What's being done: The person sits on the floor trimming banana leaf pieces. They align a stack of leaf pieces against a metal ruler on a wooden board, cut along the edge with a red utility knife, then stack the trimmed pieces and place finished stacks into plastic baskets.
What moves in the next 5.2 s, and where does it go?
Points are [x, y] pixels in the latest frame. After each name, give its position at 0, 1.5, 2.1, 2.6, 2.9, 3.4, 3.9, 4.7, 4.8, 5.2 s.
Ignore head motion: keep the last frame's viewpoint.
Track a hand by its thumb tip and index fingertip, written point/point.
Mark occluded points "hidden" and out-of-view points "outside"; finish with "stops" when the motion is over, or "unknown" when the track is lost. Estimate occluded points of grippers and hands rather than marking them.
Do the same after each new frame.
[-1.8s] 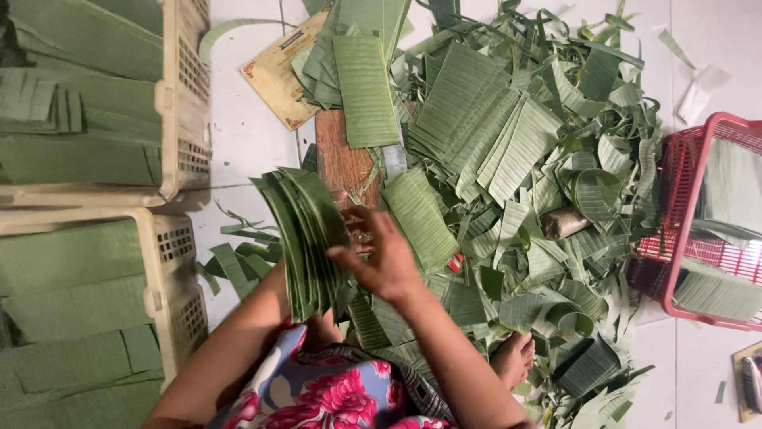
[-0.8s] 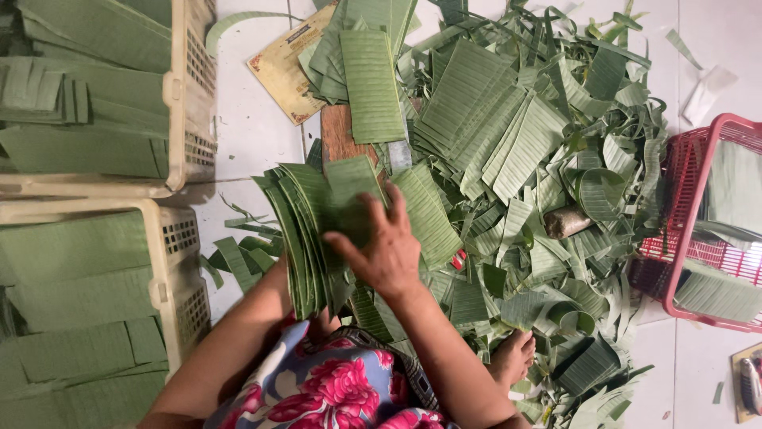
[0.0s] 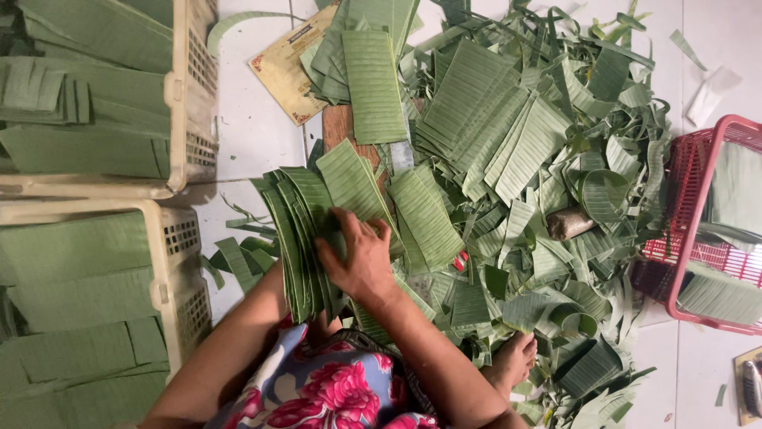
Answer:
stack of cut banana leaf pieces: [304, 238] [294, 240] [301, 239] [301, 231] [302, 232] [305, 230] [302, 229] [286, 230] [288, 226] [290, 223]
rectangular banana leaf piece: hidden hidden hidden hidden hidden hidden hidden [314, 153] [343, 113] [334, 74]
left hand: [321, 203]/[346, 195] [309, 212]/[333, 204] [313, 217]/[336, 210] [313, 210]/[336, 202] [313, 208]/[336, 200] [316, 194]/[338, 186] [294, 194]/[324, 183] [281, 199]/[316, 187] [279, 197]/[314, 183] [294, 200]/[324, 169]
right hand: [318, 243]/[332, 207] [377, 250]/[369, 241] [351, 239]/[357, 234] [322, 260]/[333, 215] [367, 232]/[360, 198] [322, 264]/[346, 218] [316, 238]/[334, 219] [360, 174]/[372, 139] [381, 135]/[406, 89] [295, 249]/[312, 199]

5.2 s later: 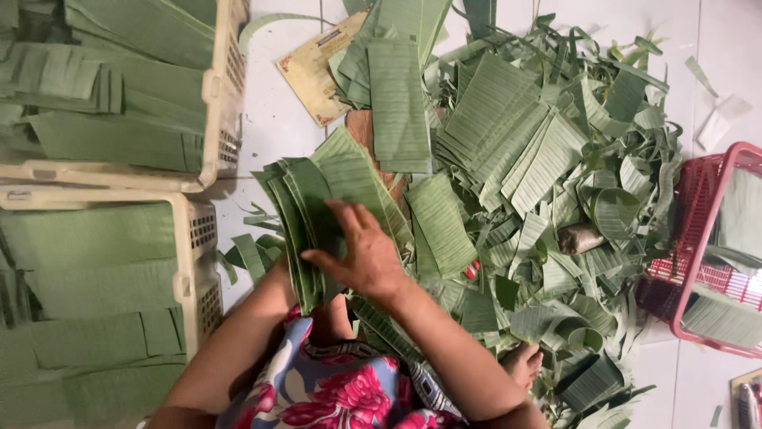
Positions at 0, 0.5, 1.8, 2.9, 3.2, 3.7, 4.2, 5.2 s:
stack of cut banana leaf pieces: [310, 224] [313, 231] [296, 234] [323, 232] [325, 223] [319, 232] [324, 220] [307, 226]
rectangular banana leaf piece: hidden [357, 213] [389, 118] hidden hidden hidden hidden hidden
rectangular banana leaf piece: hidden hidden [336, 206] [391, 119] stops
left hand: [314, 202]/[343, 172] [321, 210]/[348, 199] [306, 203]/[333, 194] [311, 203]/[344, 198] [306, 198]/[345, 202] [298, 203]/[337, 208] [286, 196]/[331, 191] [266, 193]/[317, 178]
right hand: [314, 250]/[333, 202] [381, 216]/[386, 193] [372, 213]/[383, 187] [351, 232]/[358, 202] [335, 247]/[341, 208] [376, 219]/[371, 205] [323, 247]/[350, 207] [386, 183]/[383, 160]

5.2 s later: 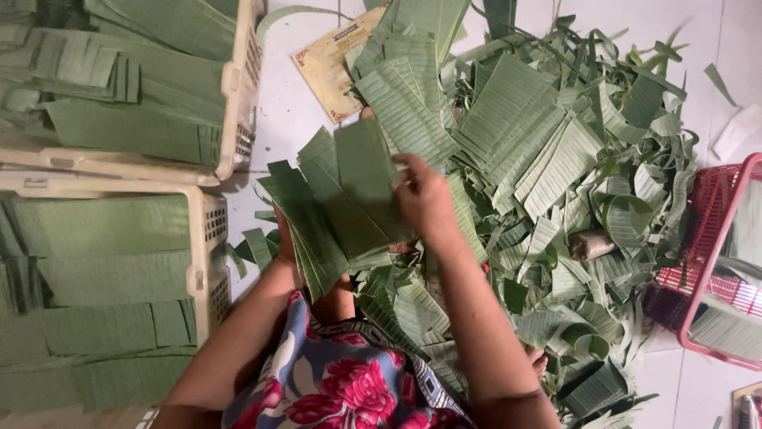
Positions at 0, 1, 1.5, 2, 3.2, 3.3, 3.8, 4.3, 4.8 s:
stack of cut banana leaf pieces: [317, 222] [335, 218] [342, 214] [340, 214] [332, 205] [346, 205] [355, 198] [407, 212] [419, 215]
rectangular banana leaf piece: [371, 179] [411, 115] [411, 115] [411, 115] hidden hidden hidden hidden hidden
left hand: [277, 187]/[328, 174] [285, 188]/[341, 175] [289, 188]/[348, 179] [292, 187]/[341, 171] [293, 188]/[347, 185] [303, 187]/[343, 183] [337, 200]/[330, 178] [391, 236]/[395, 219] [407, 245]/[413, 228]
right hand: [398, 182]/[396, 158] [363, 227]/[370, 197] [328, 254]/[361, 199] [359, 219]/[378, 172] [329, 242]/[342, 213] [349, 227]/[356, 213] [368, 214]/[393, 178] [424, 244]/[452, 194] [426, 246]/[440, 225]

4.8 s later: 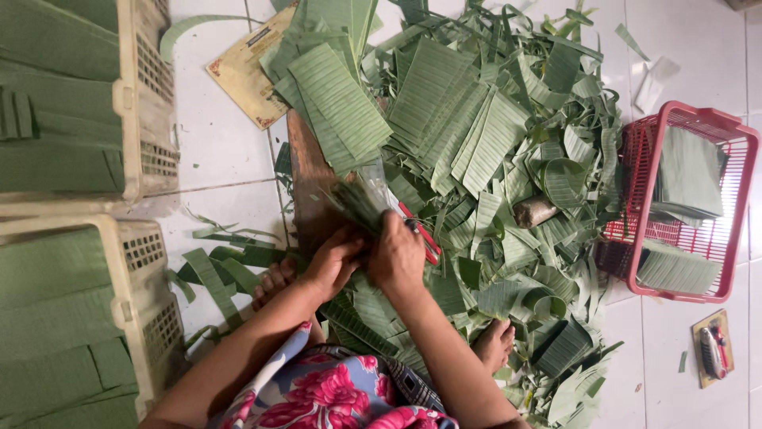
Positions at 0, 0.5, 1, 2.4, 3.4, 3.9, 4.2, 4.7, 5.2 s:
stack of cut banana leaf pieces: [360, 209] [338, 212] [225, 189] [220, 180] stops
stack of cut banana leaf pieces: [433, 98] [433, 98] [433, 98] [437, 98] [446, 96] [346, 217] [361, 213] [338, 235] [313, 206]
left hand: [361, 241]/[366, 223] [334, 230]/[335, 223] [207, 172]/[199, 159] [269, 190]/[235, 157] [301, 195]/[292, 172] [334, 217]/[346, 220] [326, 245]/[333, 235] [315, 214]/[329, 201] [295, 206]/[332, 209]
right hand: [378, 238]/[388, 215] [368, 235]/[375, 200] [397, 162]/[404, 141] [419, 141]/[410, 106] [444, 134]/[438, 114] [346, 280]/[343, 237] [353, 251]/[342, 208] [360, 244]/[359, 227] [320, 266]/[329, 216]

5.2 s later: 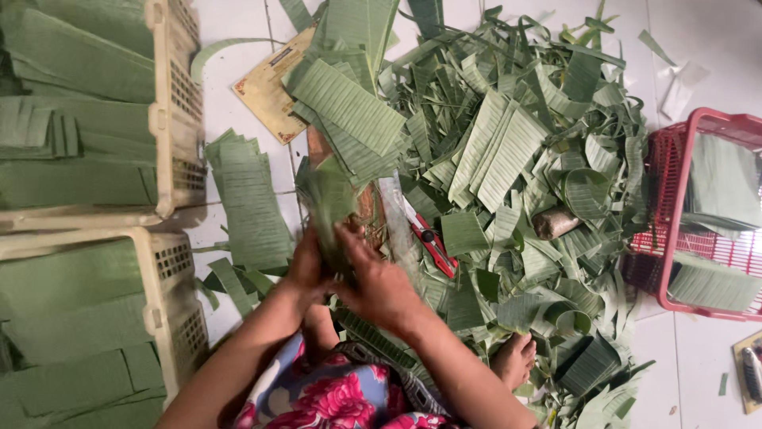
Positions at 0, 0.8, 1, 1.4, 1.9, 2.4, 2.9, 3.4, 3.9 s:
stack of cut banana leaf pieces: [331, 217] [312, 251] [307, 248] [309, 246] [302, 242] [286, 237] [283, 237] [283, 239] [291, 237]
dark green banana leaf scrap: hidden [404, 203] [423, 357] hidden hidden hidden hidden hidden hidden
rectangular banana leaf piece: hidden hidden hidden hidden hidden hidden hidden [315, 215] [355, 134]
left hand: [314, 217]/[351, 219] [305, 221]/[354, 227] [294, 216]/[342, 217] [295, 222]/[337, 223] [287, 220]/[326, 219] [269, 213]/[296, 214] [266, 215]/[292, 210] [260, 212]/[287, 200] [267, 210]/[288, 203]
right hand: [338, 276]/[347, 227] [419, 220]/[427, 192] [412, 264]/[406, 253] [331, 267]/[336, 224] [317, 260]/[330, 228] [340, 227]/[338, 217] [326, 216]/[333, 187] [341, 196]/[342, 193] [329, 188]/[339, 183]

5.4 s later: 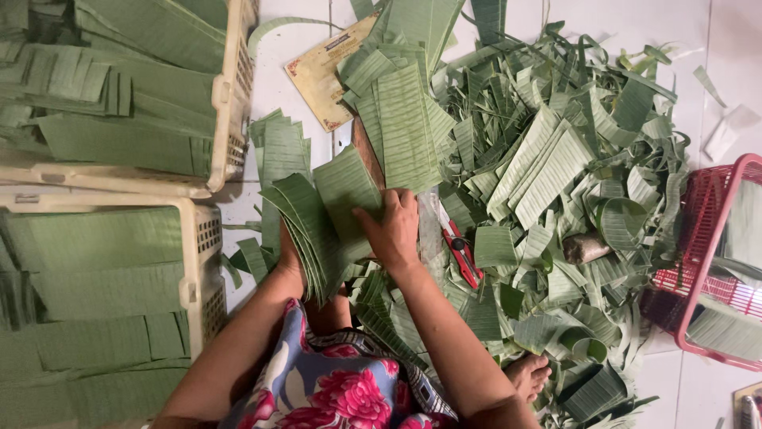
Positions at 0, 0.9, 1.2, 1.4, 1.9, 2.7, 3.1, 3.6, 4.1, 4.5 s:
rectangular banana leaf piece: [350, 200] [383, 154] [383, 154] [383, 154] [383, 154] [383, 154] hidden hidden hidden hidden
rectangular banana leaf piece: hidden hidden hidden hidden hidden [340, 211] [386, 154] [396, 149] stops
left hand: [291, 195]/[322, 196] [309, 200]/[339, 195] [308, 198]/[340, 191] [307, 200]/[339, 196] [302, 204]/[336, 205] [305, 199]/[334, 197] [270, 190]/[312, 181] [277, 199]/[322, 198] [289, 195]/[326, 188] [298, 196]/[320, 188]
right hand: [360, 212]/[382, 193] [360, 235]/[364, 201] [335, 252]/[352, 214] [330, 256]/[350, 216] [321, 260]/[342, 217] [346, 240]/[349, 220] [391, 160]/[413, 147] [301, 255]/[319, 213] [355, 225]/[366, 190] [346, 217]/[357, 181]

